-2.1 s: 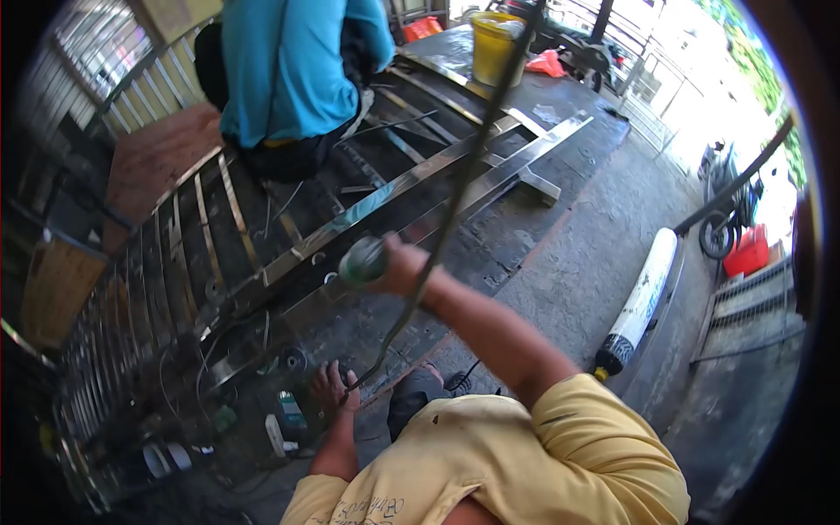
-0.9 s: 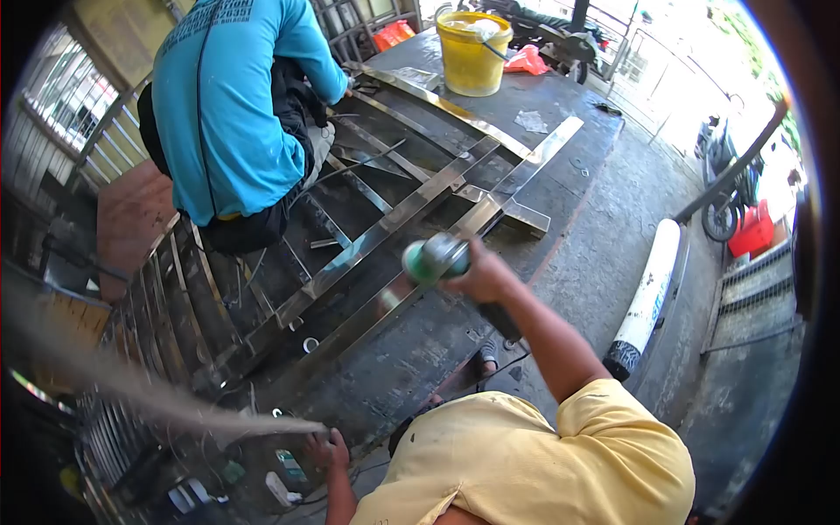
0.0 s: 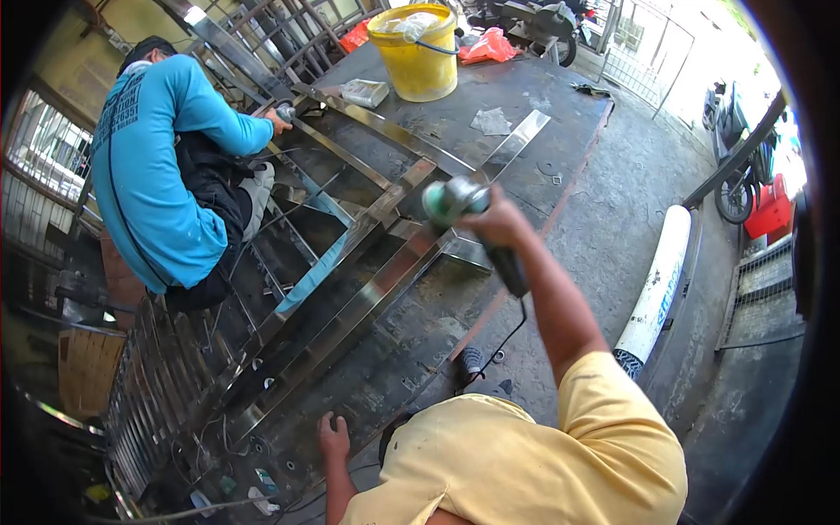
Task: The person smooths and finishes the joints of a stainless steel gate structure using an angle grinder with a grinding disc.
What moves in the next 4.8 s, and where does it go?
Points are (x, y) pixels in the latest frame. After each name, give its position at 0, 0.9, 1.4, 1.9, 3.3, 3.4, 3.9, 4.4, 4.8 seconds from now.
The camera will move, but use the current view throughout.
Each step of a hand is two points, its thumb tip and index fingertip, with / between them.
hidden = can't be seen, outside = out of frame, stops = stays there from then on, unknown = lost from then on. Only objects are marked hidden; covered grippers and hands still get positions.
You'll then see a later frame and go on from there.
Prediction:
angle grinder with green disc: (482, 220) (475, 219) (453, 237) (446, 233) (372, 323) (397, 303) (364, 329) (452, 229) (411, 251)
black power cord: (505, 341) (488, 354) (492, 362) (486, 357) (424, 427) (435, 421) (431, 435) (470, 401) (457, 412)
left hand: (343, 418)/(334, 414) (349, 426)/(340, 422) (350, 428)/(340, 422) (350, 426)/(342, 421) (325, 437)/(323, 428) (321, 448)/(321, 439) (335, 486)/(334, 479) (366, 512)/(366, 510) outside
right hand: (458, 225)/(491, 193) (448, 221)/(486, 188) (431, 241)/(462, 198) (423, 238)/(453, 196) (347, 335)/(379, 284) (371, 311)/(410, 265) (344, 342)/(371, 288) (429, 239)/(462, 191) (395, 262)/(407, 212)

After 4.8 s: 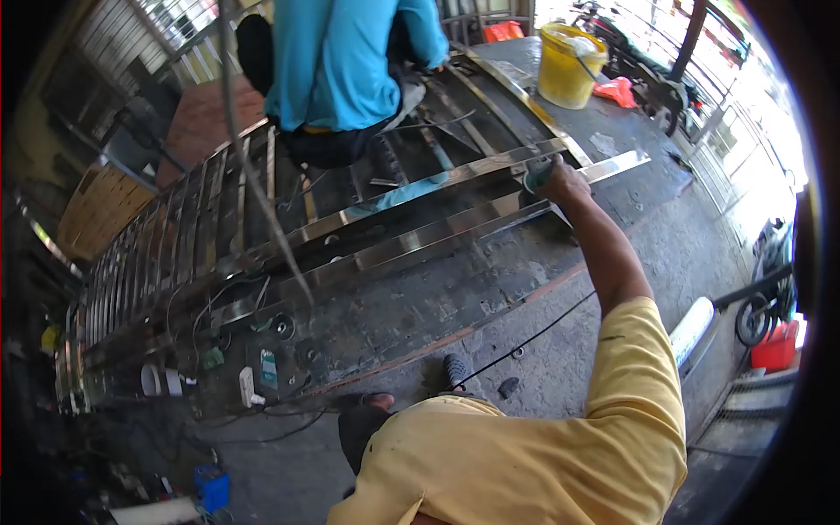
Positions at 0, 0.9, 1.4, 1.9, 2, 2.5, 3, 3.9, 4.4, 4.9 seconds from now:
angle grinder with green disc: (551, 185) (309, 265) (369, 252) (284, 299) (295, 297) (298, 310) (345, 297) (313, 313) (269, 311) (242, 296)
looped grey cable: (197, 308) (197, 308) (197, 308) (197, 308) (197, 308) (218, 288) (178, 304) (174, 320) stops
black power cord: (528, 341) (368, 366) (383, 381) (313, 382) (316, 383) (296, 397) (323, 406) (301, 420) (275, 391) (257, 379)
left hand: (363, 464)/(362, 464) (318, 435)/(323, 436) (276, 432)/(279, 438) (252, 336)/(246, 326) (260, 331)/(255, 320) (268, 331)/(268, 326) (167, 326)/(172, 333) (173, 340)/(174, 335) (226, 381)/(227, 372) (230, 378)/(229, 371)
right hand: (539, 186)/(558, 158) (308, 283)/(311, 238) (355, 267)/(375, 218) (278, 316)/(297, 272) (288, 313)/(313, 269) (278, 312)/(317, 283) (317, 294)/(365, 272) (289, 313)/(331, 294) (258, 320)/(279, 283) (239, 312)/(247, 275)

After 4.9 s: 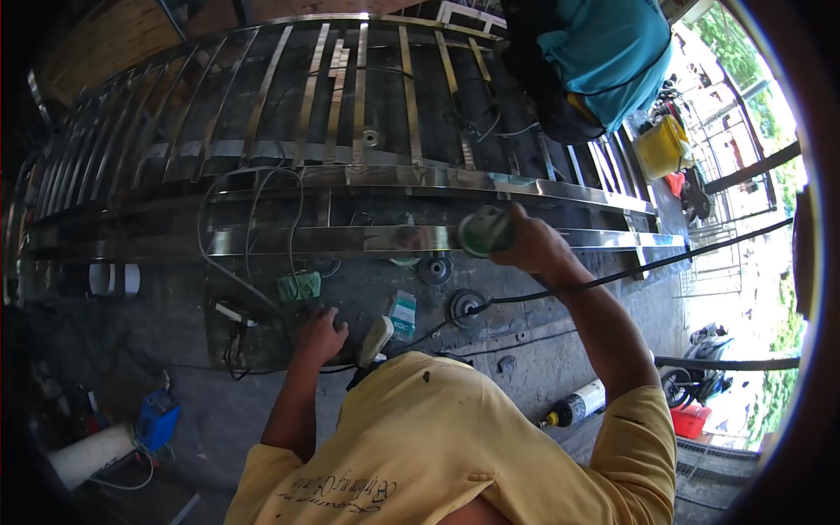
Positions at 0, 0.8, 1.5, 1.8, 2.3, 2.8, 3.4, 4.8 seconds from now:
angle grinder with green disc: (503, 238) (540, 244) (481, 262) (584, 268) (476, 259) (614, 268) (510, 265) (535, 431)
black power cord: (512, 345) (534, 343) (527, 360) (524, 366) (533, 359) (540, 353) hidden (301, 412)
left hand: (343, 325)/(332, 311) (343, 336)/(333, 319) (340, 340)/(330, 322) (350, 335)/(337, 318) (347, 340)/(334, 323) (355, 337)/(340, 319) (347, 334)/(333, 318) (276, 360)/(272, 360)
right hand: (498, 257)/(514, 214) (532, 258)/(553, 224) (470, 277)/(500, 239) (568, 258)/(594, 251) (474, 275)/(498, 239) (610, 249)/(624, 257) (504, 275)/(527, 247) (553, 420)/(543, 417)

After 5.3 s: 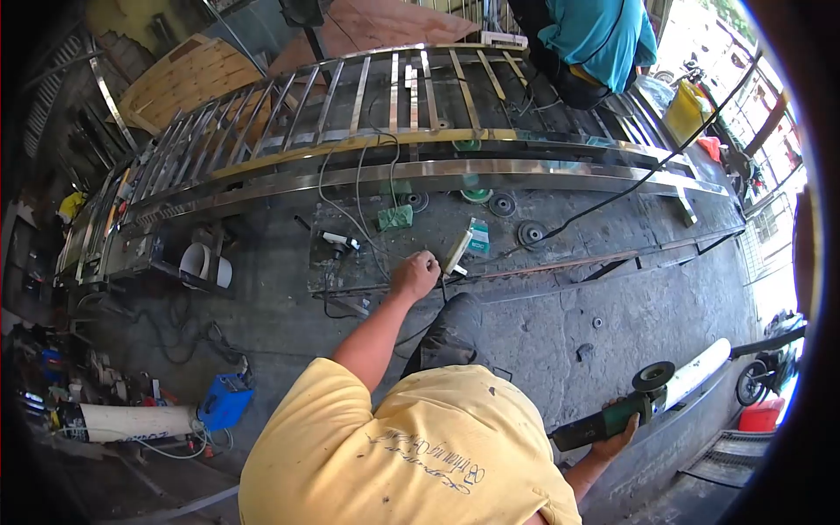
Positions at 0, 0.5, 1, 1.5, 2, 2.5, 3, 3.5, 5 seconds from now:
angle grinder with green disc: (617, 415) (554, 385) (449, 325) (465, 339) (448, 339) (419, 258) (431, 260) (463, 221) (398, 166)
green polishing compound block: (395, 218) (395, 218) (395, 218) (395, 218) (404, 211) (392, 218) (413, 220) stops
looped grey cable: (360, 184) (360, 184) (374, 178) (331, 187) (322, 188) stops
black power cord: (441, 291) (403, 306) (404, 293) (417, 307) (405, 305) hidden hidden hidden hidden
left hand: (434, 260)/(429, 261) (368, 187)/(330, 178) (361, 217)/(354, 192) (357, 209)/(360, 197) (402, 226)/(405, 203) (391, 208)/(405, 216) (409, 218)/(420, 217) (381, 234)/(385, 217) (345, 250)/(344, 236)
right hand: (637, 413)/(629, 396) (565, 386)/(565, 367) (439, 333)/(461, 322) (445, 341)/(485, 335) (431, 333)/(476, 332) (397, 257)/(447, 254) (409, 254)/(456, 261) (447, 210)/(490, 213) (385, 176)/(422, 158)

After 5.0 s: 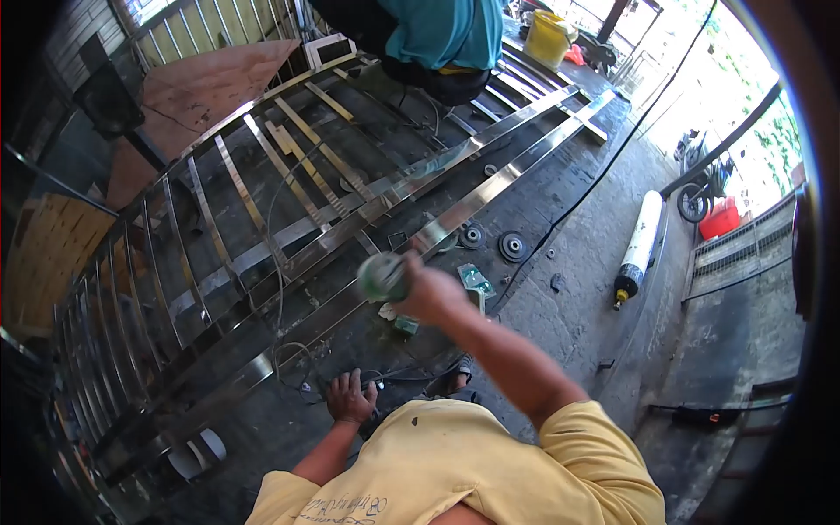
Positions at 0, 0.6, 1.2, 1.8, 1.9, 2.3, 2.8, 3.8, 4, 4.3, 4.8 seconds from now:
angle grinder with green disc: (398, 283) (494, 225) (491, 228) (354, 316) (396, 284) (453, 263) (400, 308) (535, 422) (508, 455) (454, 500) (434, 497)
looped grey cable: (289, 344) (289, 344) (289, 344) (289, 344) (289, 344) (289, 344) (289, 344) (393, 301) (380, 286) stops
black power cord: hidden (514, 325) (504, 336) (490, 351) (488, 354) (478, 363) (436, 402) (430, 413) (436, 434) (405, 501) (383, 503)
left hand: (372, 384)/(357, 371) (371, 384)/(357, 372) (372, 385)/(357, 372) (372, 384)/(357, 373) (372, 384)/(357, 373) (373, 385)/(357, 371) (293, 398)/(268, 393) (384, 398)/(372, 376) (426, 469)/(421, 439) outside/(456, 490) outside/(446, 487)
right hand: (396, 306)/(413, 257) (470, 230)/(504, 200) (469, 233)/(504, 205) (350, 338)/(370, 282) (385, 303)/(415, 254) (437, 271)/(461, 241) (389, 322)/(406, 277) (532, 434)/(544, 401) (506, 474)/(518, 428) (446, 513)/(475, 477) (422, 504)/(451, 473)

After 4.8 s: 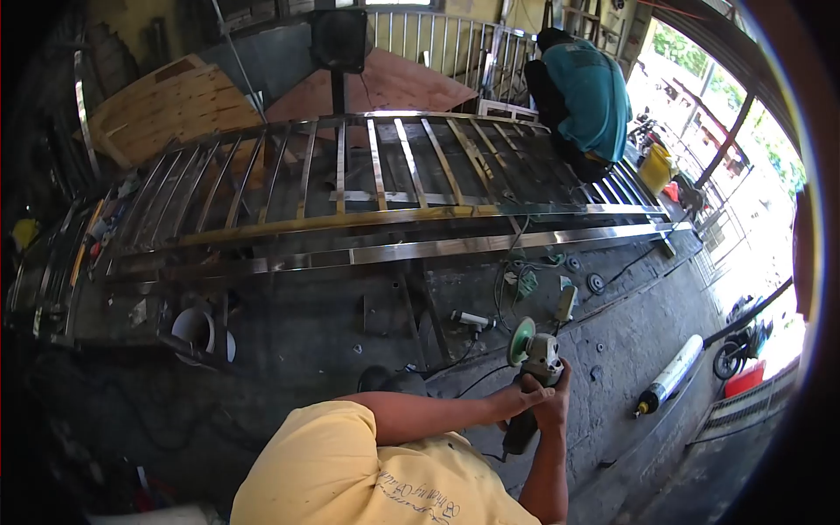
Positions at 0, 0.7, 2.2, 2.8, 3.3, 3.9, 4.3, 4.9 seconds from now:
angle grinder with green disc: (534, 375) (472, 261) (490, 233) (421, 245) (403, 254) (500, 257) (383, 258) (488, 260)
black power cord: (480, 381) hidden (517, 283) (447, 303) (468, 312) (490, 323) hidden hidden
left hand: (553, 388)/(536, 382) (481, 259)/(492, 280) (488, 229)/(511, 236) (430, 243)/(456, 248) (414, 259)/(432, 267) (503, 258)/(510, 275) (392, 262)/(411, 267) (493, 252)/(500, 267)
right hand: (524, 378)/(552, 359) (457, 262)/(485, 246) (489, 237)/(491, 213) (436, 258)/(434, 232) (414, 268)/(426, 244) (483, 256)/(507, 245) (392, 266)/(403, 246) (476, 254)/(502, 248)

